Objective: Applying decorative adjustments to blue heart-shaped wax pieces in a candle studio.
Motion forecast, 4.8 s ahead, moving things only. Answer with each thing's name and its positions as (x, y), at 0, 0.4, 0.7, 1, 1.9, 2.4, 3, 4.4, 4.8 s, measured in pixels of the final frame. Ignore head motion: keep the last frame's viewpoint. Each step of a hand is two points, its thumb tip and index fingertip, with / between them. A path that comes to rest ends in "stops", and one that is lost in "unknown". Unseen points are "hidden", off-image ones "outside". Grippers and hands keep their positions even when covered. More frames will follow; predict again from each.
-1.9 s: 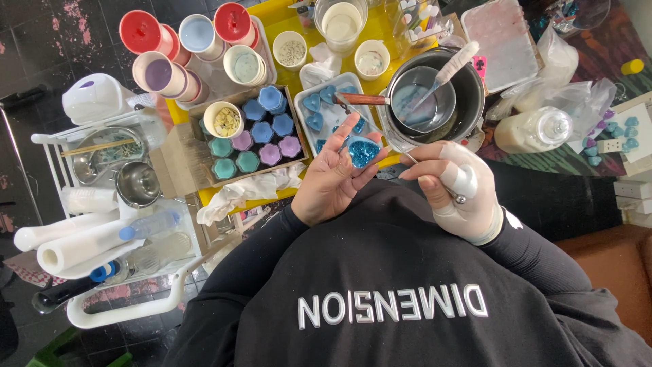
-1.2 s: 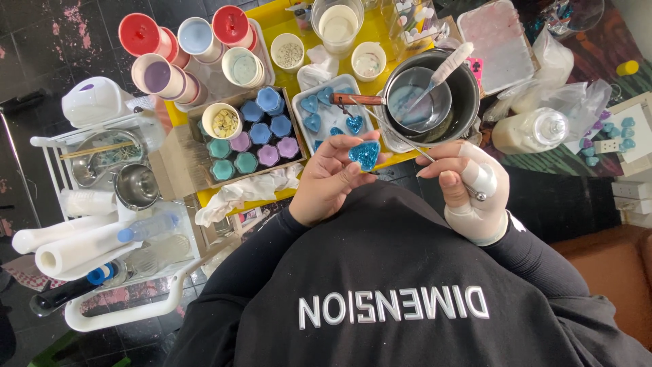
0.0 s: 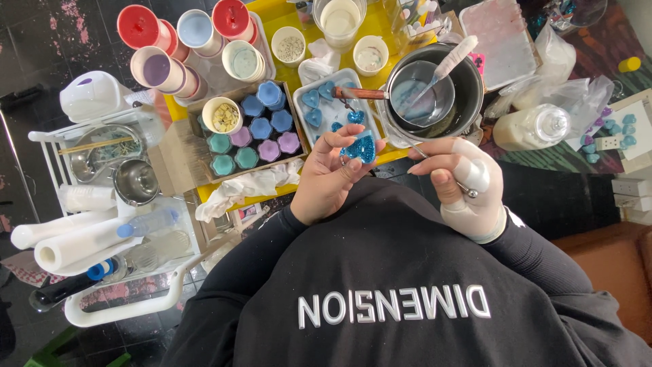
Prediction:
blue glitter wax heart: (360, 149) (359, 149) (360, 148) (359, 147) (357, 147) (356, 146) (358, 154) (346, 163) (346, 164)
long thin metal spoon: (407, 142) (404, 142) (413, 138) (405, 140) (402, 140) (399, 142) (430, 129) (382, 161) (376, 163)
left hand: (360, 163)/(350, 147) (358, 165)/(348, 147) (359, 163)/(350, 146) (356, 161)/(348, 144) (354, 160)/(347, 142) (352, 160)/(346, 142) (348, 162)/(355, 135) (316, 146)/(364, 149) (317, 146)/(364, 150)
right hand: (426, 175)/(417, 171) (422, 171)/(415, 170) (425, 172)/(417, 169) (422, 172)/(415, 171) (417, 175)/(410, 172) (415, 174)/(409, 170) (456, 157)/(437, 155) (411, 183)/(401, 181) (401, 185)/(393, 180)

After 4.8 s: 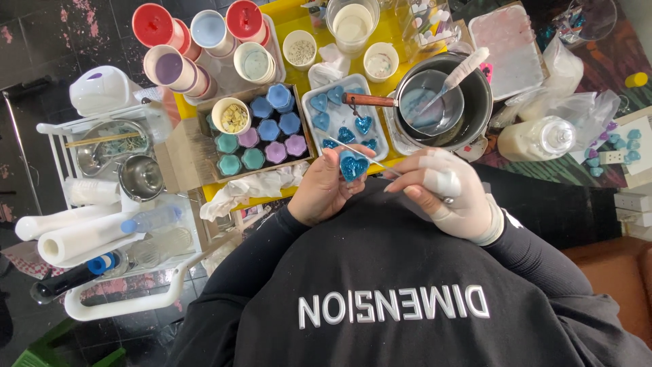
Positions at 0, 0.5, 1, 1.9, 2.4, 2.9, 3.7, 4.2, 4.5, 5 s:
blue glitter wax heart: (352, 166) (360, 162) (323, 132) (313, 117) (320, 117) (321, 119) stops
long thin metal spoon: (383, 166) (379, 162) (372, 137) (347, 134) (350, 137) (349, 145) stops
left hand: (324, 148)/(370, 153) (335, 149)/(371, 145) (314, 136)/(319, 119) (318, 124)/(315, 109) (324, 126)/(320, 108) (327, 130)/(324, 109) (327, 132)/(325, 110) stops
right hand: (407, 189)/(399, 183) (403, 188)/(395, 183) (396, 159)/(385, 158) (359, 153)/(355, 152) (359, 156)/(357, 154) (357, 166)/(357, 161) (358, 174)/(356, 166) (364, 176)/(358, 168) stops

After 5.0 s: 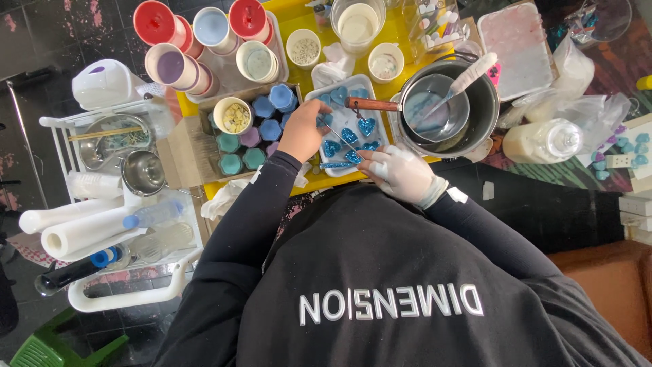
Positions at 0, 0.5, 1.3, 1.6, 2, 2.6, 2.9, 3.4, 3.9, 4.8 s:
blue glitter wax heart: (324, 120) (334, 125) (343, 118) stops
blue glitter wax heart: hidden hidden hidden hidden (323, 123) (326, 126) (322, 141) (335, 146) (349, 147) (347, 144)
long thin metal spoon: (351, 148) (378, 150) (404, 158) (400, 156) (388, 156) (401, 154) (394, 158) (401, 151) (409, 154) (407, 153)
left hand: (328, 132)/(327, 112) (326, 129)/(334, 112) (344, 113)/(344, 109) (337, 117)/(329, 108) (329, 138)/(316, 122) (331, 136)/(322, 111) (330, 155)/(311, 125) (347, 155)/(319, 138) (358, 155)/(329, 145) (348, 159)/(341, 123)
right hand: (367, 177)/(361, 166) (396, 177)/(388, 171) (426, 196)/(414, 188) (421, 195)/(410, 186) (412, 192)/(401, 185) (423, 186)/(411, 180) (418, 178)/(406, 179) (424, 181)/(407, 182) (433, 184)/(416, 182) (433, 176)/(412, 173)

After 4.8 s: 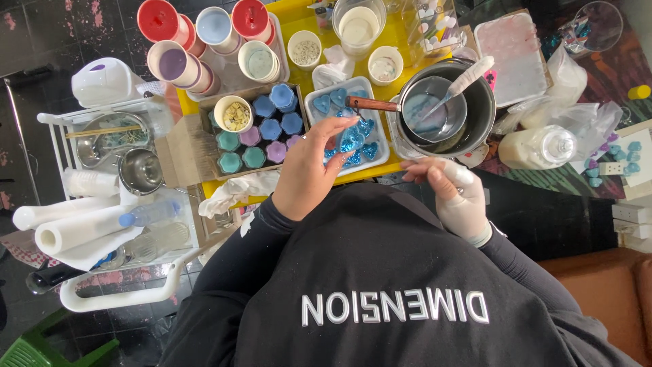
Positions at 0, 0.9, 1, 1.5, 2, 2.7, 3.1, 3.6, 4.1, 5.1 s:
blue glitter wax heart: (349, 141) (354, 145) (354, 144) (355, 145) (367, 167) (362, 153) (357, 151) (359, 151) (370, 153) (370, 141)
long thin metal spoon: (407, 151) (401, 154) (402, 152) (406, 147) (424, 134) (420, 165) (410, 163) (412, 157) (435, 141) (410, 154)
left hand: (350, 155)/(344, 120) (345, 157)/(348, 124) (346, 156)/(349, 124) (349, 159)/(354, 125) (364, 184)/(359, 137) (350, 149)/(366, 137) (335, 135)/(371, 134) (338, 134)/(375, 138) (356, 146)/(375, 132) (359, 140)/(363, 123)
right hand: (433, 174)/(412, 171) (425, 172)/(405, 169) (423, 170)/(404, 168) (426, 167)/(406, 164) (450, 161)/(430, 153) (451, 190)/(431, 190) (433, 182)/(416, 180) (429, 183)/(416, 180) (462, 171)/(442, 166) (427, 184)/(419, 176)

